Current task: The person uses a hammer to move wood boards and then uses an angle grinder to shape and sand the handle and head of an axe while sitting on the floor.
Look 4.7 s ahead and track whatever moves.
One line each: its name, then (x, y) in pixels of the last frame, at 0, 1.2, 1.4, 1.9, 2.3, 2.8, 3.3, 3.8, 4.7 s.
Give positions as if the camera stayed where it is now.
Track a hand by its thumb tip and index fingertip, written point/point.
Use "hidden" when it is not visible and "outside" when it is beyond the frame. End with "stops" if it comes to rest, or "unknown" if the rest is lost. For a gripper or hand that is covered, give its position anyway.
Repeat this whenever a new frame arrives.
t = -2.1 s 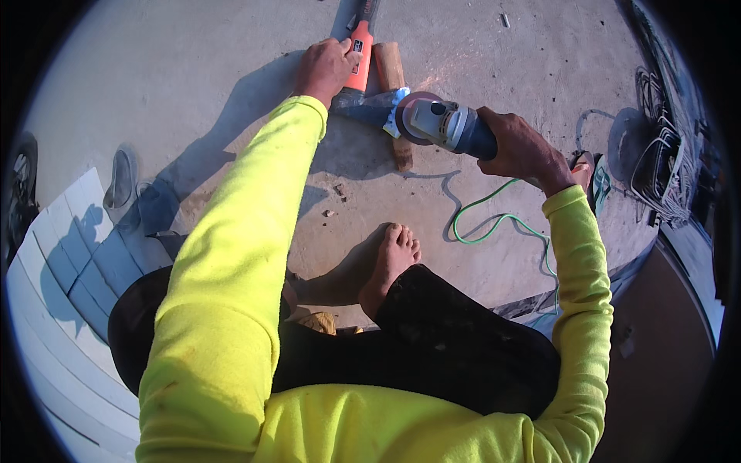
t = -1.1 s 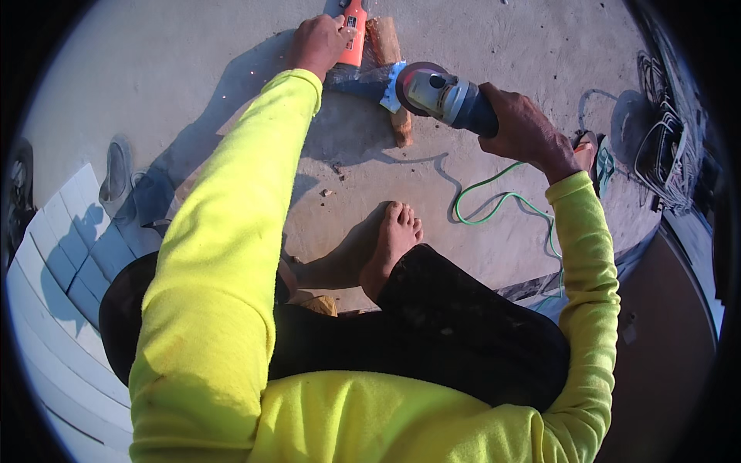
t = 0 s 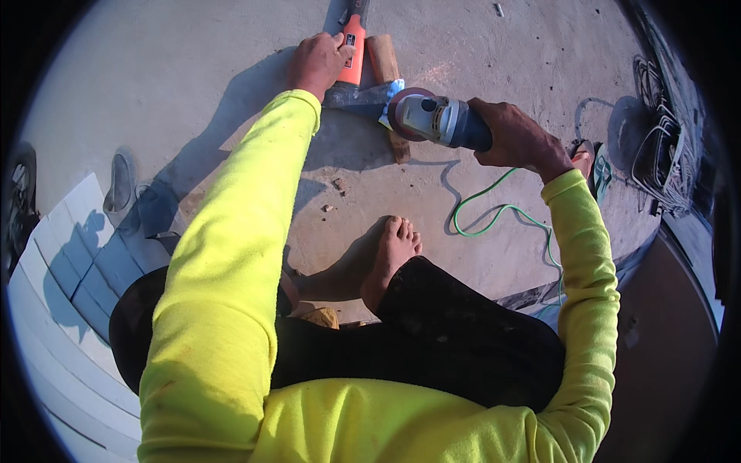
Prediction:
axe with orange and black handle: (354, 41) (345, 20) (321, 28) (302, 69) (313, 87) (318, 88) stops
angle grinder with green cord: (463, 125) (548, 188) (532, 183) (483, 178) (464, 172) (427, 164) (453, 145) (459, 139) (472, 127)
left hand: (352, 47)/(336, 38) (356, 1)/(350, 1) (333, 14)/(331, 6) (279, 83)/(266, 68) (298, 118)/(283, 108) (299, 118)/(287, 110) (294, 117)/(289, 110) (298, 121)/(287, 113) (299, 121)/(288, 110)
right hand: (484, 150)/(470, 113) (531, 213)/(546, 183) (519, 209)/(534, 181) (472, 203)/(489, 173) (454, 197)/(473, 162) (433, 192)/(446, 149) (448, 174)/(466, 135) (453, 173)/(470, 133) (463, 162)/(479, 124)

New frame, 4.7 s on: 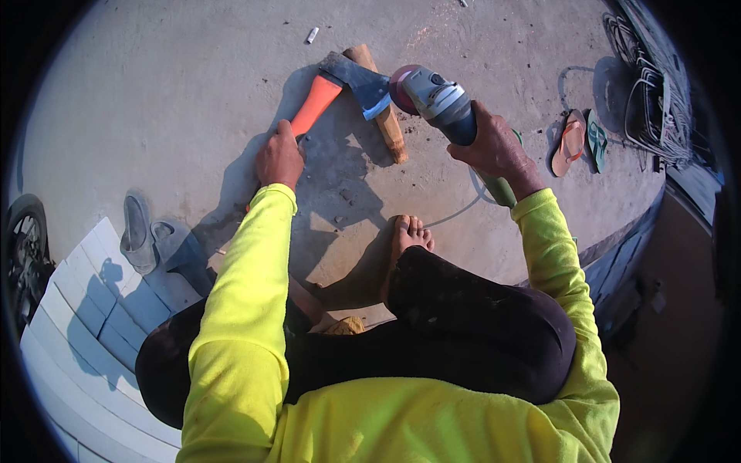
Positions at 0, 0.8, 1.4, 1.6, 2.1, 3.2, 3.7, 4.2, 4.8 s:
angle grinder with green cord: (456, 120) (439, 142) (446, 138) (458, 123) (438, 146) (427, 154) (443, 135) (427, 158) (442, 127)
right hand: (454, 155)/(462, 117) (446, 163)/(452, 123) (450, 161)/(458, 123) (454, 155)/(465, 119) (447, 171)/(457, 133) (435, 178)/(445, 137) (443, 171)/(453, 132) (435, 181)/(443, 142) (444, 166)/(454, 127)

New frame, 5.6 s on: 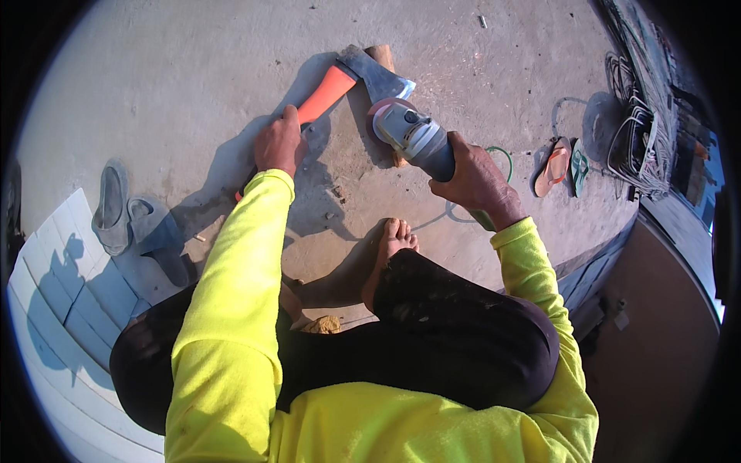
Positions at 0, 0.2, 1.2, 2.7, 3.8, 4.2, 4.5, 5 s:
angle grinder with green cord: (433, 154) (451, 138) (458, 137) (460, 127) (444, 146) (459, 132) (445, 149) (454, 137)
right hand: (442, 178)/(451, 139) (453, 168)/(464, 133) (456, 166)/(467, 131) (461, 159)/(470, 123) (443, 175)/(457, 137) (455, 165)/(468, 129) (445, 174)/(456, 138) (450, 169)/(464, 134)

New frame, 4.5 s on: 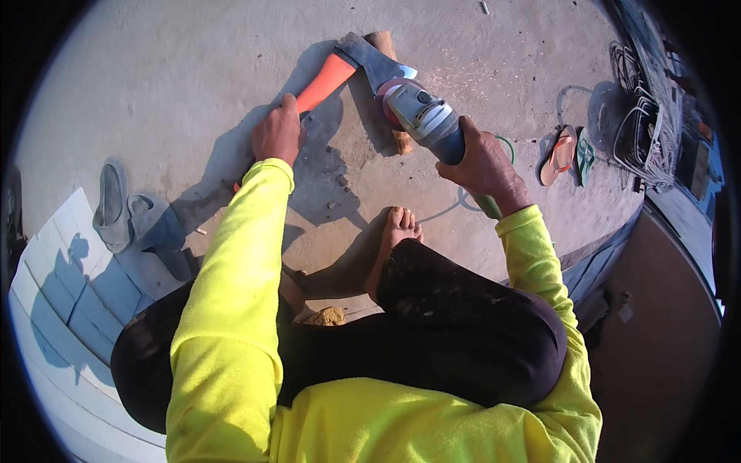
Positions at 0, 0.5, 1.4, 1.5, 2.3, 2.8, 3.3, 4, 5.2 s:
angle grinder with green cord: (445, 138) (454, 125) (439, 143) (449, 135) (464, 115) (434, 138) (437, 141) (457, 131) (485, 119)
right hand: (445, 163)/(456, 126) (451, 158)/(464, 123) (448, 167)/(454, 129) (452, 164)/(459, 128) (460, 153)/(468, 120) (446, 165)/(452, 127) (444, 168)/(450, 132) (457, 162)/(467, 131) (476, 147)/(489, 116)

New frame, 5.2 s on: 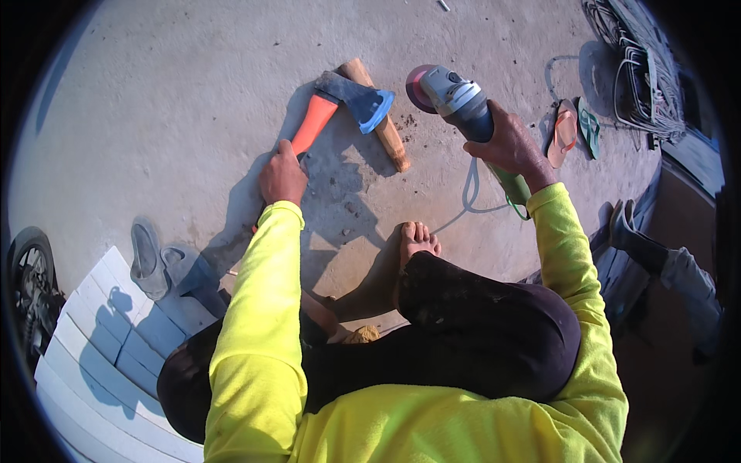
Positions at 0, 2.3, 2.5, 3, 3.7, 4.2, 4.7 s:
angle grinder with green cord: (471, 117) (439, 146) (454, 134) (449, 131) (446, 134) (432, 155) (433, 152)
right hand: (469, 147)/(476, 112) (448, 171)/(450, 134) (457, 163)/(461, 127) (452, 162)/(456, 126) (451, 166)/(457, 129) (440, 182)/(439, 142) (443, 179)/(441, 141)

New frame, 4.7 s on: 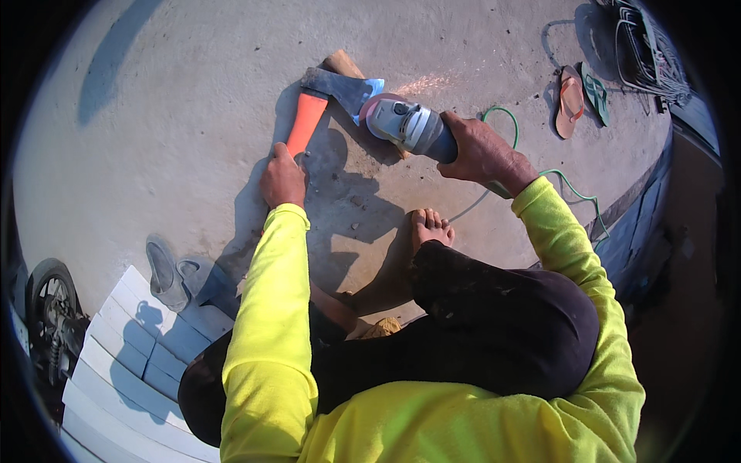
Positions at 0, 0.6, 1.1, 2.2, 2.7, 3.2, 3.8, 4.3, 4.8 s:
axe with orange and black handle: (303, 127) (303, 130) (300, 130) (306, 128) (307, 126) (306, 126) (307, 128) (302, 131) (331, 140)
angle grinder with green cord: (433, 137) (452, 104) (435, 127) (454, 100) (445, 115) (435, 134) (446, 110) (427, 135) (524, 113)
left hand: (296, 162)/(283, 157) (298, 157)/(284, 155) (297, 161)/(281, 157) (301, 159)/(286, 156) (299, 156)/(287, 155) (297, 160)/(285, 155) (302, 161)/(287, 158) (296, 162)/(282, 157) (313, 176)/(305, 170)
right hand: (447, 163)/(441, 123) (461, 132)/(461, 100) (450, 149)/(442, 110) (462, 131)/(462, 96) (455, 143)/(454, 107) (448, 161)/(445, 122) (454, 148)/(453, 109) (447, 160)/(437, 124) (511, 129)/(517, 108)

